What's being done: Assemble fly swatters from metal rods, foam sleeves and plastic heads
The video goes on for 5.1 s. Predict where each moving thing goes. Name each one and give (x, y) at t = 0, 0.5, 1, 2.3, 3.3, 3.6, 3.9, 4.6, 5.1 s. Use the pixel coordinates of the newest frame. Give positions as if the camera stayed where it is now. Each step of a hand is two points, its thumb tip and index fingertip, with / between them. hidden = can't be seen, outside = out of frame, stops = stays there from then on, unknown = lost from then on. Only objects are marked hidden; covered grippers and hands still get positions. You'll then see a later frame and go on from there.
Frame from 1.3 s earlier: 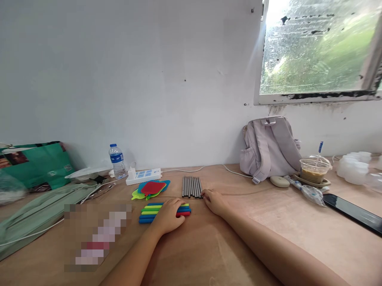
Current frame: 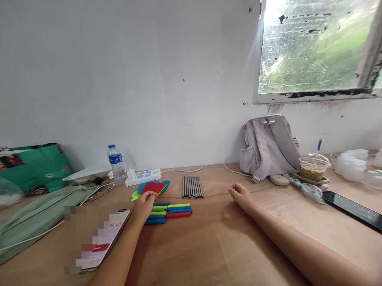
metal rod: (201, 187) (201, 187) (201, 187) (207, 193) (216, 205) (219, 209) (224, 211) (223, 215) (223, 215)
red foam sleeve: (179, 214) (179, 214) (179, 214) (179, 214) (179, 214) (179, 214) (184, 216) (194, 217) (195, 219)
left hand: (154, 196)/(157, 196) (151, 196)/(154, 197) (159, 196)/(162, 199) (170, 203)/(173, 206) (175, 213)/(179, 214) (175, 215)/(181, 214) (178, 217)/(184, 217) (194, 218)/(195, 221) (196, 221)/(199, 222)
right hand: (230, 189)/(233, 192) (238, 187)/(241, 190) (235, 189)/(238, 192) (222, 218)/(213, 208) (224, 212)/(213, 209) (226, 217)/(215, 215) (230, 221)/(218, 223) (216, 218)/(212, 217) (216, 219)/(209, 218)

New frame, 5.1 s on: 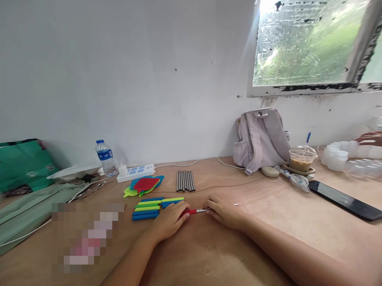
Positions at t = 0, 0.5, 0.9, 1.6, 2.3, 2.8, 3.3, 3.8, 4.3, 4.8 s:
red foam sleeve: (187, 212) (188, 208) (189, 204) (193, 208) (197, 214) (191, 219) (193, 222) (196, 228) (196, 229) (199, 232)
left hand: (189, 214)/(192, 215) (189, 212)/(192, 205) (176, 209)/(179, 200) (184, 214)/(178, 210) (189, 226)/(181, 219) (194, 226)/(195, 220) (142, 194)/(146, 190) (138, 194)/(142, 189) (140, 191)/(142, 188) (138, 185)/(138, 183)
right hand: (209, 211)/(202, 210) (209, 208)/(204, 204) (219, 206)/(211, 203) (213, 204)/(208, 202) (217, 213)/(211, 206) (212, 217)/(204, 212) (213, 215)/(202, 213) (214, 214)/(204, 215) stops

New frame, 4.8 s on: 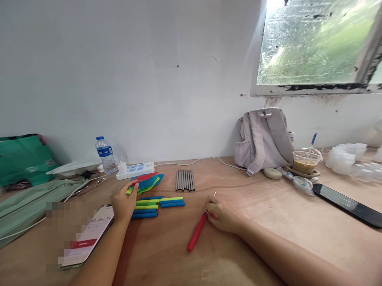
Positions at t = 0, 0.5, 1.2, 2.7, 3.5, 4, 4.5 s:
metal rod: (208, 208) (208, 201) (214, 187) (220, 198) (220, 188) stops
red foam sleeve: (197, 233) (204, 232) (231, 187) (251, 168) (239, 159) (239, 159) (244, 165)
red plastic swatter head: (144, 178) (163, 180) (193, 218) (200, 222) (202, 216) (204, 215) (198, 214)
left hand: (136, 184)/(137, 181) (153, 185)/(153, 180) (185, 200)/(178, 194) (206, 216)/(202, 214) (204, 214)/(202, 224) (204, 212)/(202, 223) (199, 211)/(198, 209)
right hand: (213, 214)/(203, 216) (214, 212)/(204, 214) (217, 189)/(214, 186) (229, 189)/(228, 189) (222, 179)/(223, 182) (222, 178)/(223, 183) (226, 181)/(227, 185)

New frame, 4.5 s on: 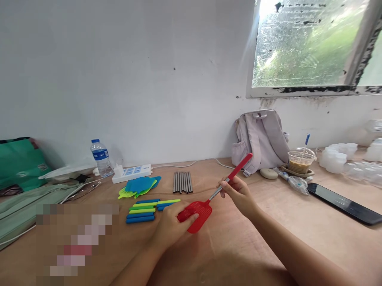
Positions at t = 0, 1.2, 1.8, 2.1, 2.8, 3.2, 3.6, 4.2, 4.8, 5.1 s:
metal rod: (218, 190) (233, 187) stops
red foam sleeve: (240, 166) (247, 201) stops
red plastic swatter head: (195, 216) (220, 174) (226, 174) stops
metal rod: (191, 182) (191, 182) (191, 182) (191, 182) (191, 182) (191, 182) (191, 182) (195, 186) (209, 199) (224, 186)
blue foam sleeve: (165, 208) (165, 208) (165, 208) (165, 208) (165, 208) (165, 208) (165, 208) (169, 211) (181, 204) (190, 218)
left hand: (196, 214)/(195, 212) (152, 192)/(148, 188) (152, 194)/(151, 192) (153, 194)/(152, 194) (169, 205)/(173, 207) (162, 200)/(165, 201) (168, 205)/(171, 204) (173, 213)/(173, 211) (184, 205)/(187, 204) (194, 205)/(194, 201)
right hand: (223, 183)/(223, 186) (237, 193)/(241, 197) (244, 197)/(245, 196) (244, 197)/(245, 197) (222, 198)/(219, 192) (195, 202)/(190, 189) (194, 198)/(192, 192) (201, 197)/(202, 193) (212, 203)/(216, 207) (220, 192)/(222, 191)

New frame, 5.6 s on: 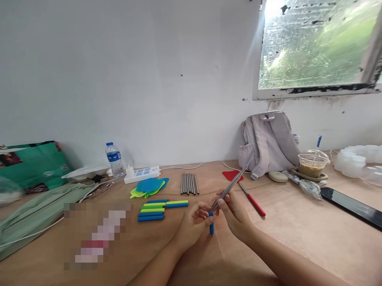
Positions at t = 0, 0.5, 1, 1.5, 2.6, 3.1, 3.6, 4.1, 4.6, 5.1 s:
metal rod: (228, 188) (214, 189) (212, 193) (212, 196) (203, 201) (190, 207) (191, 208) (191, 207) (197, 197) (197, 198)
blue foam sleeve: (211, 223) (213, 221) (212, 220) (212, 223) (210, 226) (202, 220) (203, 220) (204, 220) (211, 212) (210, 212)
blue plastic swatter head: (150, 185) (150, 185) (150, 185) (150, 185) (159, 185) (171, 187) stops
left hand: (215, 218)/(212, 211) (217, 223)/(217, 217) (213, 227)/(216, 220) (151, 194)/(153, 193) (169, 187)/(171, 182) (176, 192)/(180, 192) (181, 194)/(183, 197) (182, 194)/(177, 201) (146, 195)/(149, 191) (170, 195)/(169, 194)
right hand: (221, 200)/(218, 196) (212, 206)/(213, 208) (213, 204)/(212, 213) (210, 208)/(219, 215) (204, 217)/(209, 220) (201, 225)/(202, 222) (201, 225)/(204, 225) (201, 225)/(202, 223) (209, 215)/(208, 214) (210, 216)/(210, 215)

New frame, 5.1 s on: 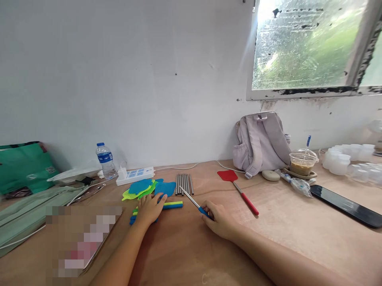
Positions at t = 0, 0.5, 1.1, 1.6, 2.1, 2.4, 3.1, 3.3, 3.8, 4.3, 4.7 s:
metal rod: (191, 199) (192, 199) (186, 210) (186, 208) (195, 193) (194, 193) (200, 200) (200, 201) (203, 203) (205, 188) (204, 202)
blue foam sleeve: (205, 213) (205, 212) (205, 221) (208, 219) (217, 201) (217, 201) (219, 201) (219, 203) (219, 203) (223, 191) (221, 200)
blue plastic swatter head: (165, 188) (165, 189) (162, 186) (160, 186) (155, 192) (154, 193) (160, 198) (163, 200) (166, 200) (175, 186) (164, 210)
left hand: (164, 196)/(163, 195) (162, 197)/(161, 193) (158, 193)/(162, 188) (157, 192)/(158, 195) (166, 196)/(169, 192) (166, 197)/(171, 194) (173, 203)/(178, 204) (175, 204)/(181, 206) (178, 207)/(183, 209) (170, 192)/(164, 179) (172, 196)/(173, 195)
right hand: (204, 216)/(204, 215) (204, 215)/(204, 215) (205, 224)/(200, 221) (206, 222)/(197, 213) (216, 203)/(208, 197) (215, 203)/(207, 197) (216, 202)/(211, 199) (216, 203)/(210, 201) (218, 205)/(212, 203) (218, 193)/(216, 189) (219, 203)/(213, 199)

